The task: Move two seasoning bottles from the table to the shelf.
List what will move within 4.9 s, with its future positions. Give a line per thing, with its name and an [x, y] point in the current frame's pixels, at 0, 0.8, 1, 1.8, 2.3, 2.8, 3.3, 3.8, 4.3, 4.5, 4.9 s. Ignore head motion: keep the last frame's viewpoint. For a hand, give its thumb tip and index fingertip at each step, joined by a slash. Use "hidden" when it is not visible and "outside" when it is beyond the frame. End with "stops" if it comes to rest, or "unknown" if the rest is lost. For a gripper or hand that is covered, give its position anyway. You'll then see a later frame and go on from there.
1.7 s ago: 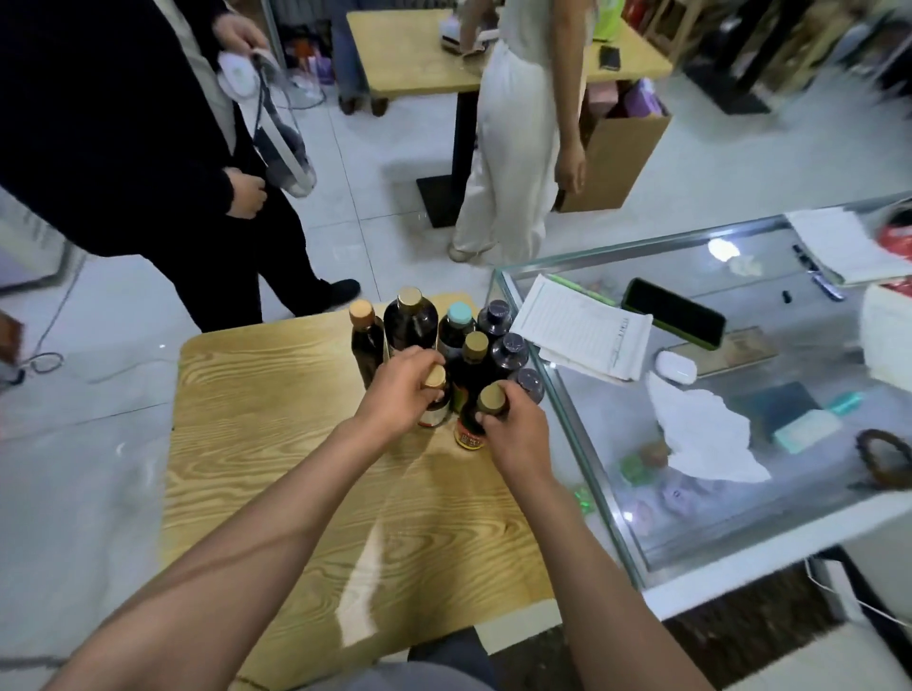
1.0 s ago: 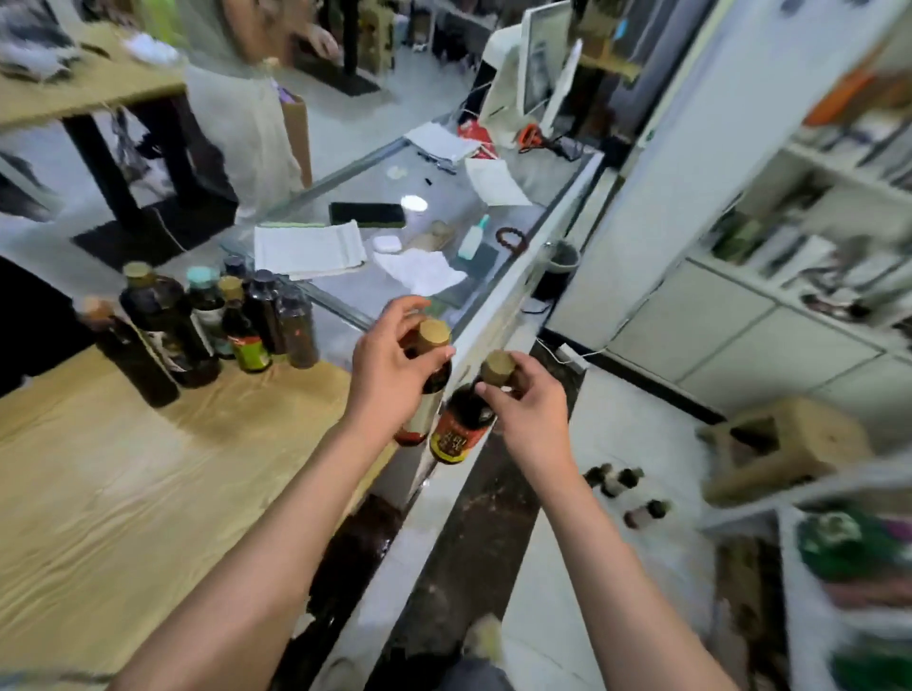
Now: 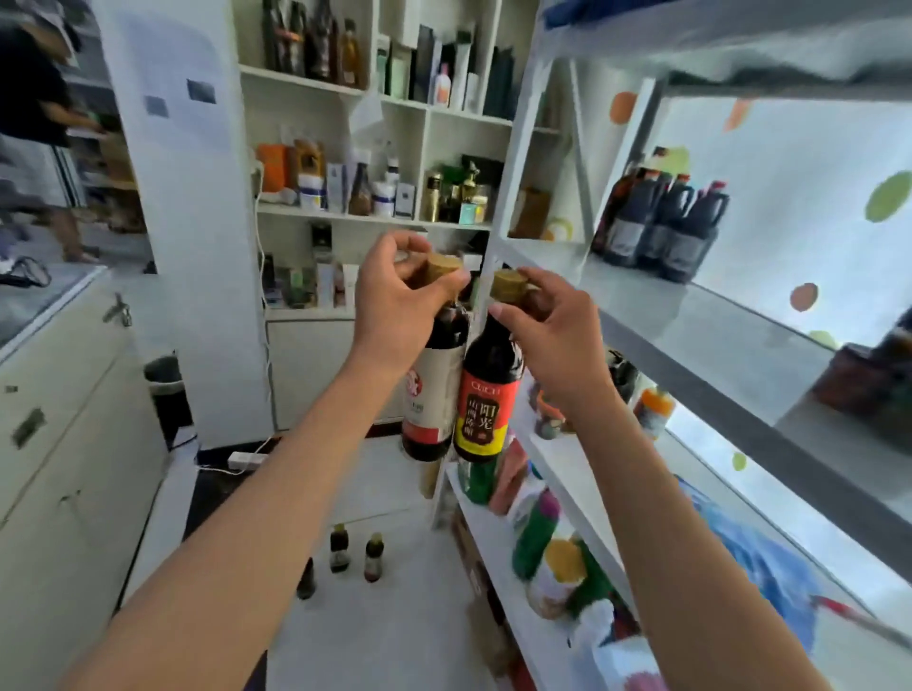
dark bottle with gold cap and white label: [433, 368] [566, 206] [588, 205] [619, 225] [605, 213] [604, 207] [610, 209] stops
vinegar bottle with red and yellow label: [489, 378] [601, 233] [614, 220] [649, 247] [662, 237] [668, 234] stops
left hand: [467, 274]/[432, 250] [609, 133]/[589, 122] [628, 139]/[610, 132] [621, 233]/[610, 199] [608, 223]/[598, 205] [605, 219]/[595, 201] [608, 229]/[597, 209] [603, 251]/[575, 217] [563, 258]/[563, 267] [527, 275]/[532, 271] [391, 323]/[381, 299]
right hand: [494, 307]/[502, 278] [618, 170]/[630, 154] [631, 169]/[633, 148] [628, 259]/[666, 214] [651, 247]/[686, 211] [650, 249]/[676, 230] [652, 254]/[676, 240] [640, 273]/[674, 258] [593, 268]/[599, 273] [551, 276]/[557, 277] [421, 327]/[424, 303]

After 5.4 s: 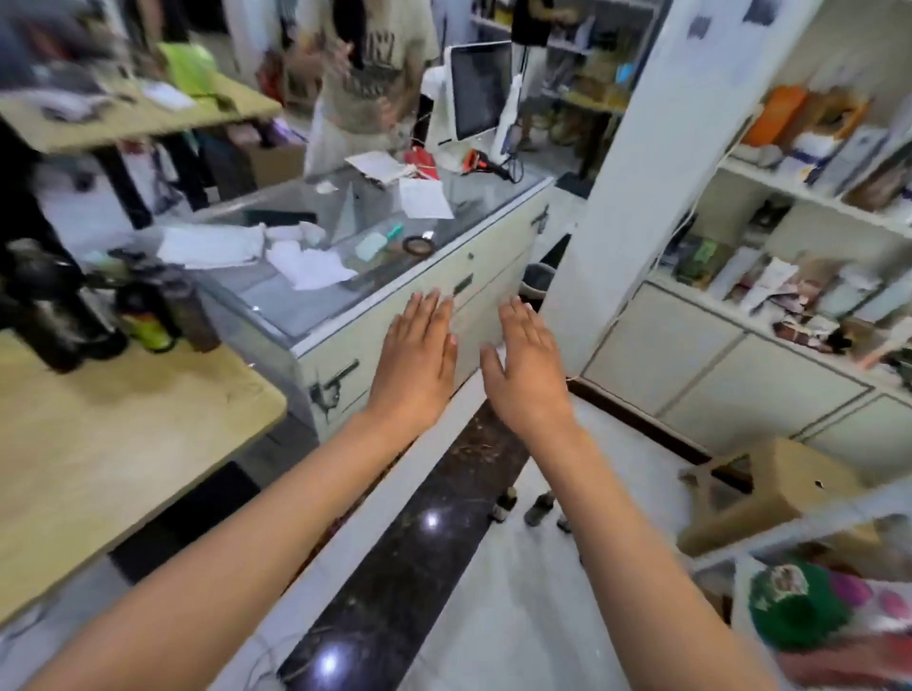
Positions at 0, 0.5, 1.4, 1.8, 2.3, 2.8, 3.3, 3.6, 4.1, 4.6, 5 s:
dark bottle with gold cap and green label: [145, 311] [145, 311] [134, 318] [125, 325] [104, 334] [250, 365] [618, 392] outside outside outside outside
dark plastic bottle with gray cap: [190, 313] [190, 313] [173, 304] [172, 309] [173, 337] [314, 393] [696, 419] outside outside outside outside
left hand: [449, 333]/[442, 294] [71, 318]/[64, 294] [109, 274]/[96, 256] [113, 296]/[102, 280] [77, 291]/[63, 283] [251, 326]/[236, 300] [662, 349]/[652, 306] outside outside outside outside
right hand: [486, 342]/[506, 298] [116, 327]/[138, 295] [141, 285]/[160, 279] [144, 292]/[157, 281] [162, 315]/[180, 298] [324, 350]/[349, 338] [745, 365]/[777, 342] outside outside outside outside

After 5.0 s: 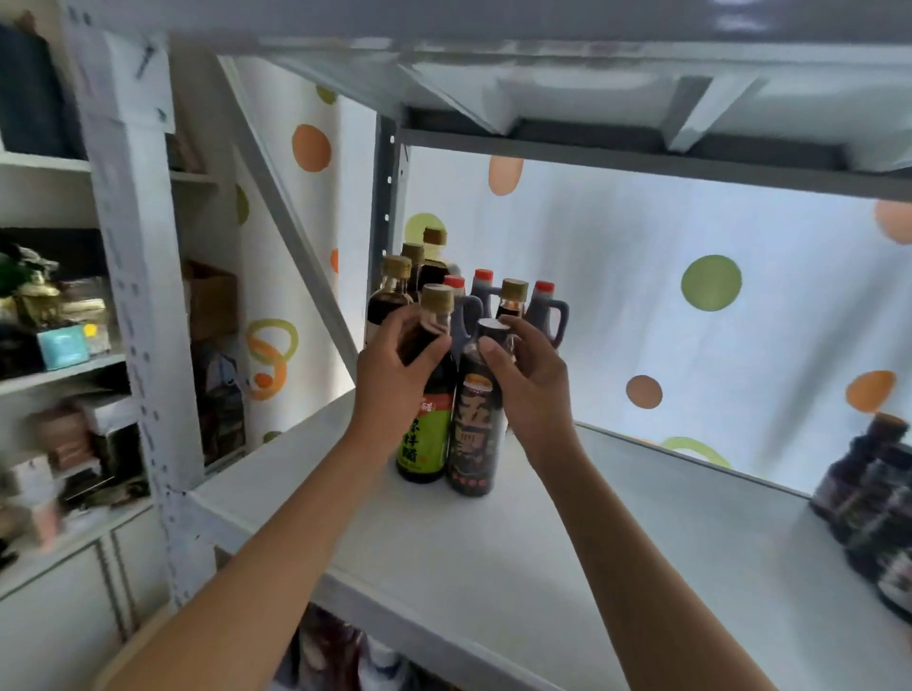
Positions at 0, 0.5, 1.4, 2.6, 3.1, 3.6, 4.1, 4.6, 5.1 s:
dark bottle with gold cap and green label: [426, 392] [412, 387] [416, 371] [452, 434] stops
dark plastic bottle with gray cap: [477, 410] [478, 407] [466, 383] [553, 497] stops
left hand: [450, 337]/[435, 307] [436, 414]/[394, 364] [435, 401]/[395, 363] unknown
right hand: [486, 341]/[492, 317] [468, 418]/[507, 333] [457, 396]/[502, 352] unknown

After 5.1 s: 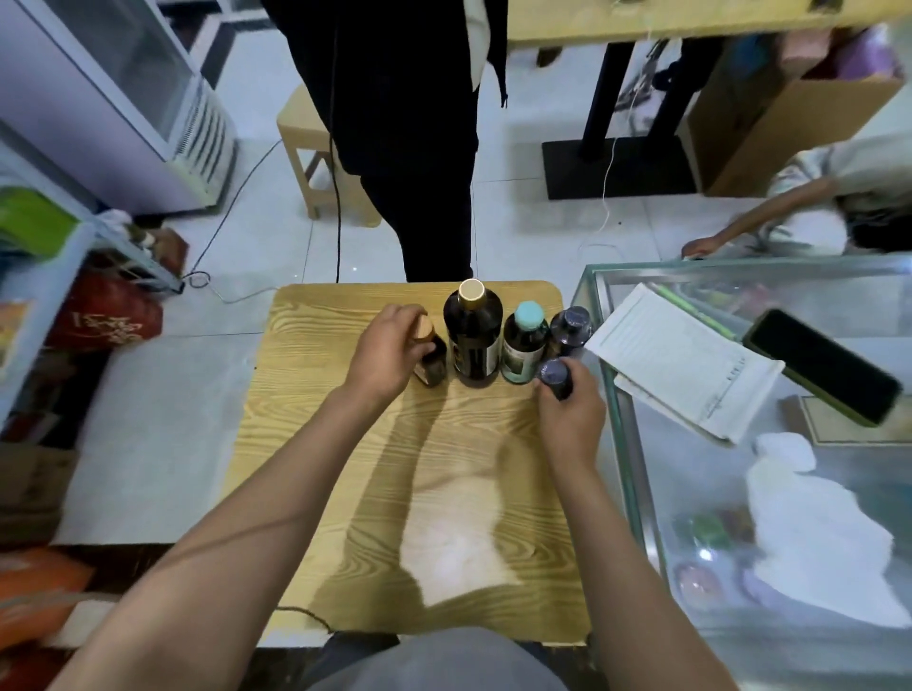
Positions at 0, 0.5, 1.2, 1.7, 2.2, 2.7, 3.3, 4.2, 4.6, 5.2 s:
square dark bottle with orange cap: [429, 352] [427, 461] outside hidden hidden hidden hidden hidden hidden hidden
dark plastic bottle with gray cap: [556, 382] [478, 521] outside hidden hidden hidden hidden hidden hidden hidden
left hand: [429, 344]/[424, 314] [419, 464]/[380, 448] unknown
right hand: [537, 384]/[548, 364] [483, 500]/[525, 484] unknown

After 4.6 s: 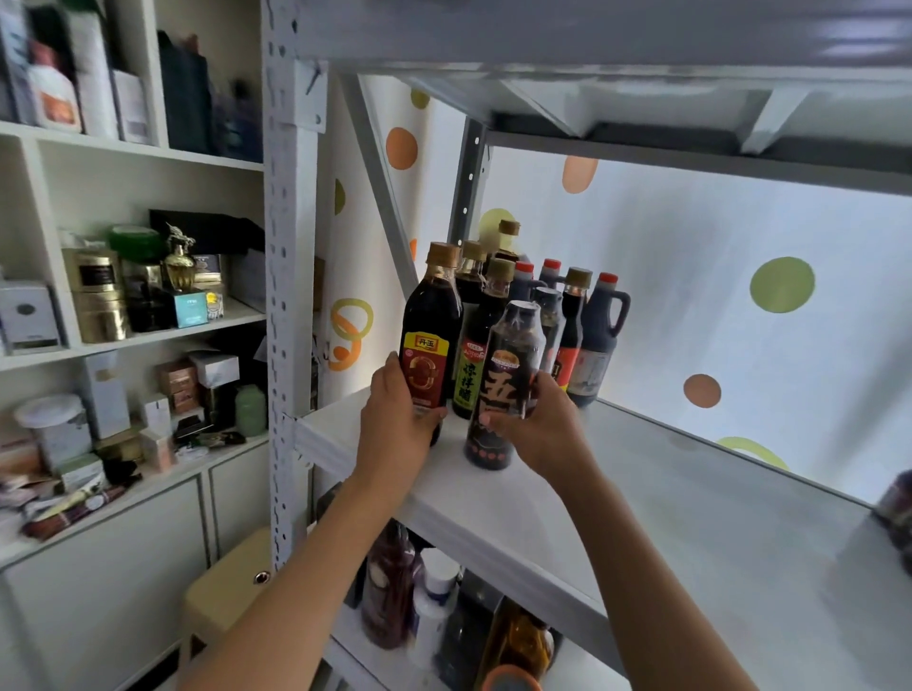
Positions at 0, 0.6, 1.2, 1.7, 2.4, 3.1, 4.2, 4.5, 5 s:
square dark bottle with orange cap: [428, 342] [441, 323] [444, 322] [444, 322] hidden hidden hidden hidden hidden
dark plastic bottle with gray cap: [503, 385] [503, 367] [507, 361] [507, 361] hidden hidden hidden hidden hidden
left hand: [445, 406]/[401, 351] [451, 381]/[418, 334] [444, 385]/[390, 328] [343, 542]/[301, 473] unknown
right hand: [485, 418]/[507, 385] [482, 394]/[521, 370] [482, 401]/[537, 366] [384, 559]/[413, 483] unknown

